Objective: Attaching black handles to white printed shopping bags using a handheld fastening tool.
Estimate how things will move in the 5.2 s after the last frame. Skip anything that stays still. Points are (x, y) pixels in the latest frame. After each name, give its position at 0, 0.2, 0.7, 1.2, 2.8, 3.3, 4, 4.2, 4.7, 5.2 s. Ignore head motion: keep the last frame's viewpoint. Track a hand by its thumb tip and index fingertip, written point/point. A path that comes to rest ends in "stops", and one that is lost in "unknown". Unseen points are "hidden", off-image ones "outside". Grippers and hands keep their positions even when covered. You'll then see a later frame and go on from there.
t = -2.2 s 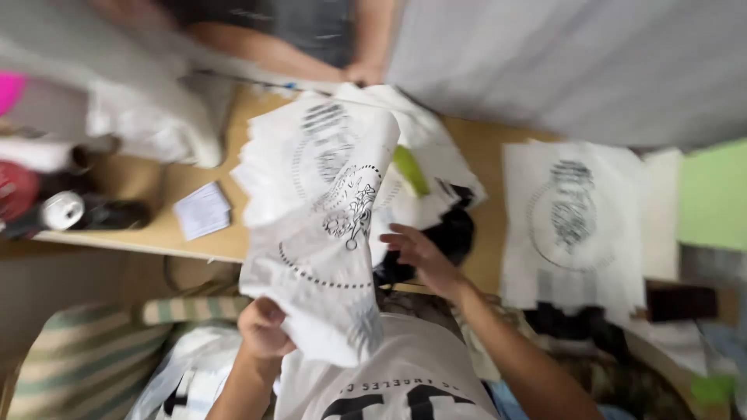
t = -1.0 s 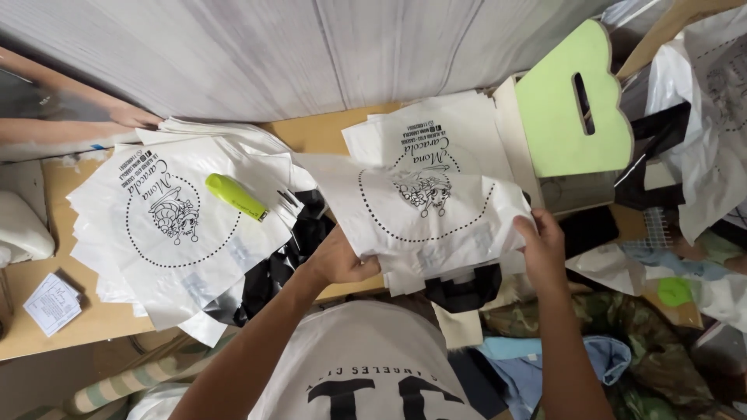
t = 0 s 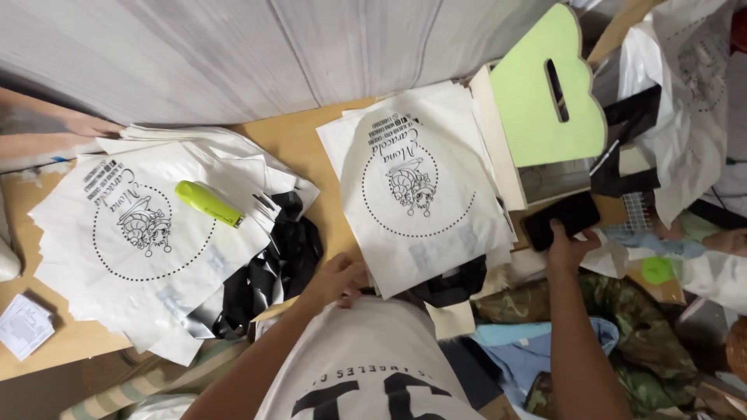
small white printed card: hidden hidden hidden hidden hidden hidden hidden hidden (24, 313) outside
left hand: (370, 267)/(362, 269) (370, 256)/(365, 258) (282, 268)/(277, 258) (205, 273)/(178, 255) (229, 296)/(197, 274) (234, 275)/(183, 252) (176, 317)/(151, 294) (84, 341)/(59, 326) (55, 324)/(54, 316) outside
right hand: (556, 217)/(587, 230) (556, 217)/(582, 230) (550, 228)/(580, 231) (560, 224)/(578, 228) (558, 230)/(579, 229) (588, 230)/(586, 229) (291, 250)/(291, 241) (258, 275)/(249, 257) (210, 310)/(209, 280) (199, 279)/(189, 254)

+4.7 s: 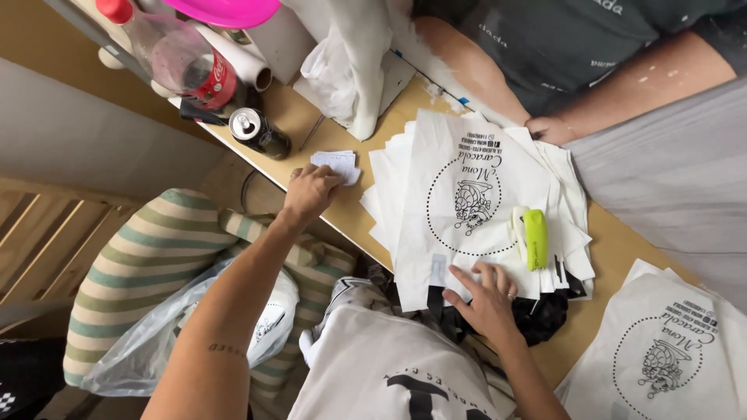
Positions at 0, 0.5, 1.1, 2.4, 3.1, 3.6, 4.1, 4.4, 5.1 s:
white printed shopping bag: (467, 208) (467, 208) (467, 208) (467, 208) (474, 211) (471, 212) (475, 220) (477, 217) (483, 211)
lime green stapler: (533, 239) (533, 239) (598, 250) (609, 269) stops
small white printed card: (335, 165) (354, 181) (458, 280) (477, 315) (471, 320) (470, 309) (476, 307) (477, 304) (486, 291)
left hand: (341, 190)/(342, 183) (352, 194)/(358, 192) (447, 286)/(458, 289) (470, 287)/(471, 274) (461, 280)/(461, 275) (455, 280)/(460, 273) (460, 289)/(467, 286) (461, 290)/(467, 285) (472, 346)/(470, 319)
right hand: (446, 295)/(455, 270) (480, 279)/(491, 256) (581, 261)/(601, 256) (493, 317)/(494, 331) (487, 323)/(484, 334) (485, 310)/(484, 325) (492, 302)/(489, 317) (494, 297)/(484, 308) (494, 298)/(493, 288)

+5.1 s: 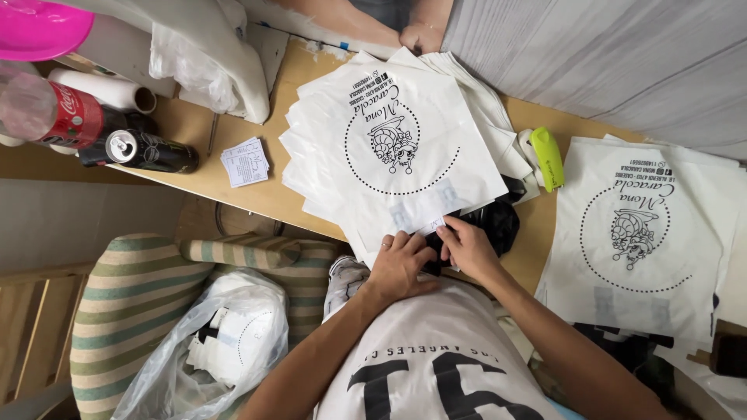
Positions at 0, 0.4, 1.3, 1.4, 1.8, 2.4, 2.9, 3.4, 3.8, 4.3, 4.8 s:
small white printed card: (433, 226) (430, 216) hidden hidden hidden hidden hidden hidden hidden (421, 204) (421, 204)
left hand: (437, 284)/(428, 259) (429, 260)/(425, 254) (389, 188)/(390, 188) (393, 189)/(394, 189) (423, 219)/(416, 201) (433, 254)/(429, 247) (442, 253)/(425, 245) (414, 205)/(415, 207) (385, 168)/(391, 175) (344, 122)/(355, 127) (414, 164)/(420, 167)
right hand: (440, 229)/(441, 221) (444, 214)/(452, 211) (452, 243)/(451, 251) (455, 239)/(452, 245) (445, 227)/(440, 232) (449, 250)/(452, 258) (456, 233)/(446, 245) (437, 213)/(425, 223) (448, 234)/(449, 242) (475, 248)/(476, 250) (469, 226)/(481, 210)

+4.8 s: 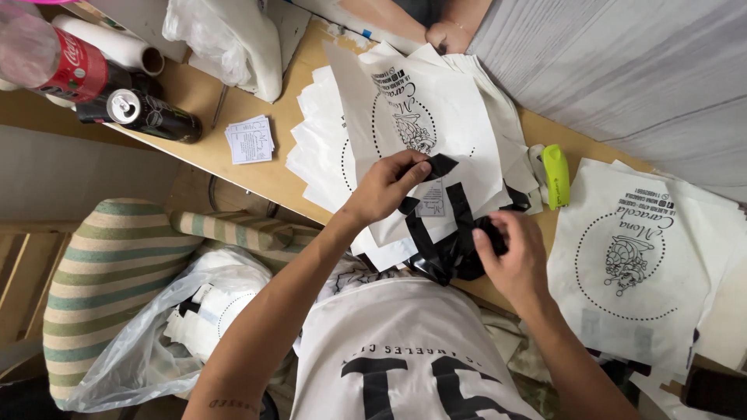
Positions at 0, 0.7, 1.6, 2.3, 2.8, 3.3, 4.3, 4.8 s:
lime green stapler: (554, 176) (554, 176) (554, 176) (503, 246) (462, 246) (455, 242) (449, 240) (445, 240)
small white printed card: (428, 199) (426, 213) (435, 223) hidden hidden hidden hidden hidden
left hand: (429, 165)/(433, 168) (459, 257)/(457, 247) (430, 222)/(436, 211) (432, 225)/(431, 217) (423, 234)/(427, 220) (425, 226)/(426, 220) (418, 231)/(419, 220) (426, 233)/(419, 216)
right hand: (473, 233)/(487, 219) (431, 194)/(430, 186) (549, 180)/(583, 157) (501, 244)/(510, 233) (453, 236)/(465, 246) (446, 235)/(459, 241) (444, 224)/(454, 224) (444, 222)/(454, 224)

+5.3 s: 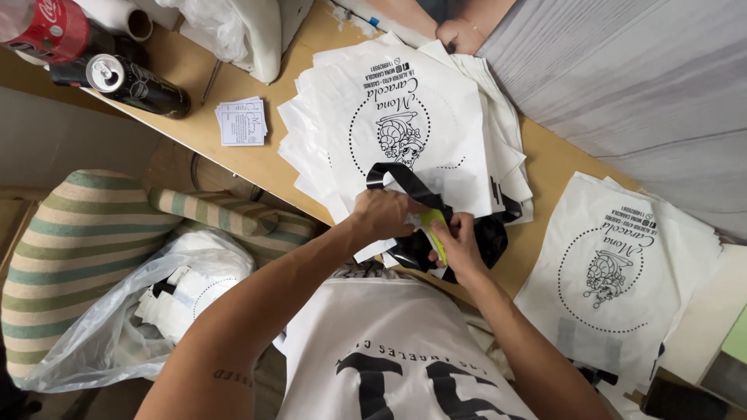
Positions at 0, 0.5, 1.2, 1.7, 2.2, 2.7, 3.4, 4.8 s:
white printed shopping bag: (406, 138) (400, 139) (389, 146) (322, 186) (545, 289) (621, 301) (613, 289) (610, 288)
lime green stapler: (434, 236) (455, 266) (504, 219) (460, 163) stops
left hand: (409, 231)/(402, 219) (373, 207)/(359, 218) (336, 211)/(322, 217) (258, 270)/(286, 233) outside/(412, 384) (556, 340)/(558, 325) (542, 316)/(522, 302) (242, 160)/(241, 137)
right hand: (433, 222)/(448, 224) (457, 262)/(455, 260) (487, 226)/(506, 212) (444, 186)/(468, 170) (561, 320)/(514, 292) (641, 331)/(627, 332) (671, 328)/(729, 324) (576, 249)/(584, 243)

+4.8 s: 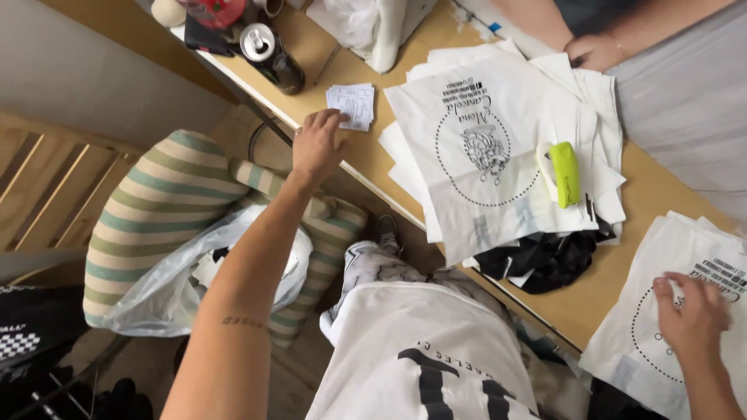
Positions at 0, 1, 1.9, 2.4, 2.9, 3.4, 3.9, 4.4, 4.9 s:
small white printed card: (350, 105) (334, 107) (552, 263) (534, 264) (522, 268) (512, 262) (515, 261) (511, 248) (508, 244)
left hand: (343, 144)/(348, 121) (346, 118)/(346, 110) (469, 197)/(465, 182) (485, 239)/(484, 230) (493, 246)/(493, 229) (500, 235)/(490, 231) (491, 237)/(487, 232) (493, 234)/(492, 231) (497, 236)/(498, 231)
right hand: (658, 283)/(665, 277) (521, 268)/(514, 265) (559, 257)/(550, 275) (543, 260)/(540, 278) (533, 262)/(540, 268) (516, 258)/(538, 270) (520, 255)/(528, 274) (516, 241)/(527, 261) (517, 245)/(514, 258)

